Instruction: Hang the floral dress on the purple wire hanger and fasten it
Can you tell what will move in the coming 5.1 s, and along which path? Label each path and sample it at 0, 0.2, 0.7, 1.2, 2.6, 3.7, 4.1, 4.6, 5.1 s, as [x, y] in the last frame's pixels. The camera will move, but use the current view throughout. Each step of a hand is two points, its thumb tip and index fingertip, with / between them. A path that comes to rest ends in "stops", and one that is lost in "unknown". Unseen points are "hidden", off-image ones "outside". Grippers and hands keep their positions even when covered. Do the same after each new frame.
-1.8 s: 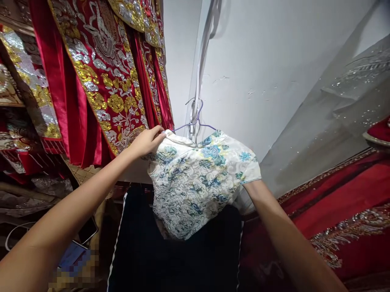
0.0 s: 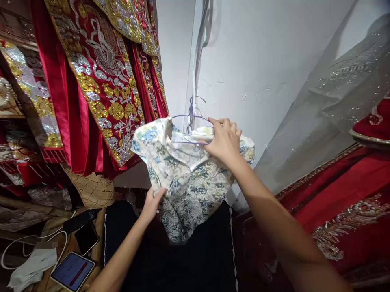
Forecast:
white floral dress: [188, 174] [188, 178] [175, 175] [184, 182] [186, 176] [181, 206] [187, 214] [177, 197] [177, 183]
purple wire hanger: [191, 128] [190, 139] stops
left hand: [160, 185]/[164, 181] [165, 191]/[165, 187] [182, 209]/[179, 196] [169, 199]/[157, 190] [194, 139]/[193, 141] [178, 182]/[180, 185] [182, 192]/[185, 192] [155, 189]/[153, 193] [154, 151]/[155, 153]
right hand: [200, 139]/[207, 120] [191, 169]/[190, 151] [188, 194]/[193, 202] [189, 200]/[191, 213] [196, 141]/[195, 150] [199, 178]/[174, 184] [190, 189]/[190, 187] [192, 156]/[191, 156] [198, 159]/[196, 162]

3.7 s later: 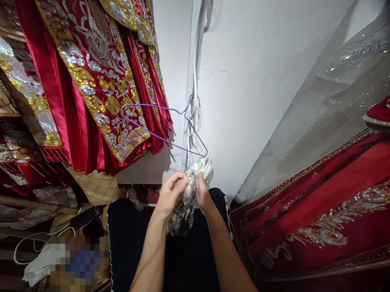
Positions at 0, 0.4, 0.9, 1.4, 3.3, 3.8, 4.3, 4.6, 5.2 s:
white floral dress: [186, 199] [191, 206] [180, 191] [180, 177] [190, 175] [183, 182] [158, 219] [160, 198] [153, 215]
purple wire hanger: [171, 127] [171, 127] [171, 127] [171, 127] [190, 119] [168, 131] [180, 153] [177, 155] [175, 171]
left hand: [182, 176]/[184, 179] [186, 185]/[188, 186] [158, 183]/[156, 188] [156, 145]/[156, 148] [173, 120]/[172, 122] [178, 123]/[175, 120] [211, 138]/[203, 127] [197, 146]/[196, 138] [197, 160]/[192, 146]
right hand: [202, 170]/[178, 178] [194, 182]/[193, 180] [194, 149]/[193, 149] [200, 152]/[198, 155] [247, 126]/[222, 137] [200, 153]/[191, 153] [183, 166]/[189, 136] [195, 173]/[196, 144] [201, 184]/[196, 157]

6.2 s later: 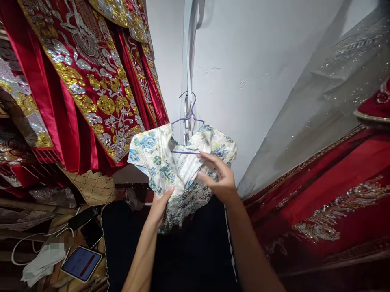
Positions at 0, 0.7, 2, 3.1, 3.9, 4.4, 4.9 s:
white floral dress: [182, 172] [183, 172] [189, 170] [182, 168] [182, 185] [186, 202] [174, 189]
left hand: [173, 187]/[165, 176] [178, 191]/[172, 183] [191, 204]/[192, 206] [131, 145]/[131, 145] [162, 168]/[166, 169] [190, 176]/[197, 183] [152, 177]/[145, 182]
right hand: [198, 175]/[198, 158] [196, 192]/[194, 192] [198, 130]/[197, 132] [181, 173]/[183, 175] [192, 188]/[193, 197] [189, 193]/[188, 185] [195, 150]/[194, 152]

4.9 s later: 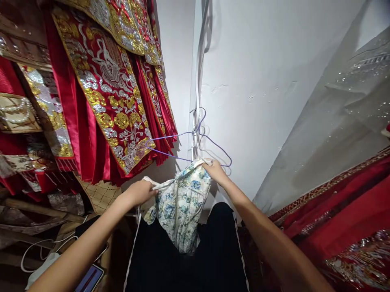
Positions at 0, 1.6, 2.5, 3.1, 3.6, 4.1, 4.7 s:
white floral dress: [182, 204] [210, 191] [180, 214] [185, 190] [191, 186] [192, 190] [183, 183]
purple wire hanger: [190, 146] [206, 135] [173, 182] [166, 151] [190, 133] [193, 149] [187, 146]
left hand: [159, 190]/[152, 194] [172, 130]/[174, 126] [180, 155]/[180, 158] [166, 126]/[172, 124] [155, 124]/[157, 129] [162, 167]/[162, 161] [174, 201]/[175, 197]
right hand: [203, 163]/[203, 166] [237, 145]/[222, 148] [211, 185]/[206, 167] [236, 150]/[229, 159] [249, 126]/[247, 132] [253, 166]/[252, 161] [194, 193]/[194, 204]

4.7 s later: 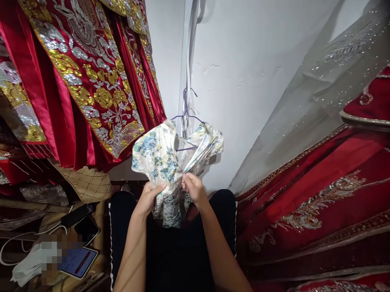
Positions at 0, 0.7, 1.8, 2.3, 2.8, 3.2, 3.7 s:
white floral dress: [174, 166] [188, 164] [181, 165] [183, 169] [184, 196] [182, 183] [179, 176]
left hand: [165, 183]/[166, 180] [183, 189]/[185, 189] [159, 118]/[161, 122] [141, 166]/[149, 168] [185, 166]/[189, 167] [164, 182]/[155, 184] [150, 152]/[145, 157]
right hand: [184, 175]/[184, 185] [187, 176]/[185, 183] [188, 148]/[187, 153] [192, 174]/[190, 181] unknown

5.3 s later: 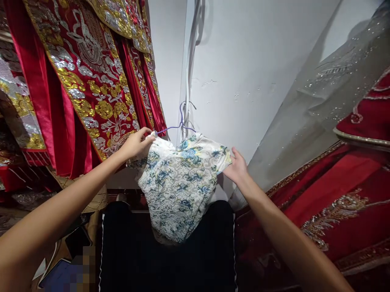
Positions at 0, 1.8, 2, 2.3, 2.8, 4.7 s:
white floral dress: [182, 185] [180, 180] [179, 182] [178, 178] [176, 181] [188, 176]
purple wire hanger: [182, 132] [185, 140] stops
left hand: [156, 137]/[154, 134] [171, 193]/[170, 185] [170, 197]/[168, 191] [176, 201]/[171, 192] [162, 199]/[151, 191] [157, 177]/[159, 179]
right hand: [226, 148]/[210, 150] [197, 159]/[200, 136] [200, 176]/[200, 163] [182, 201]/[183, 204] [194, 198]/[194, 206] [197, 184]/[201, 192]

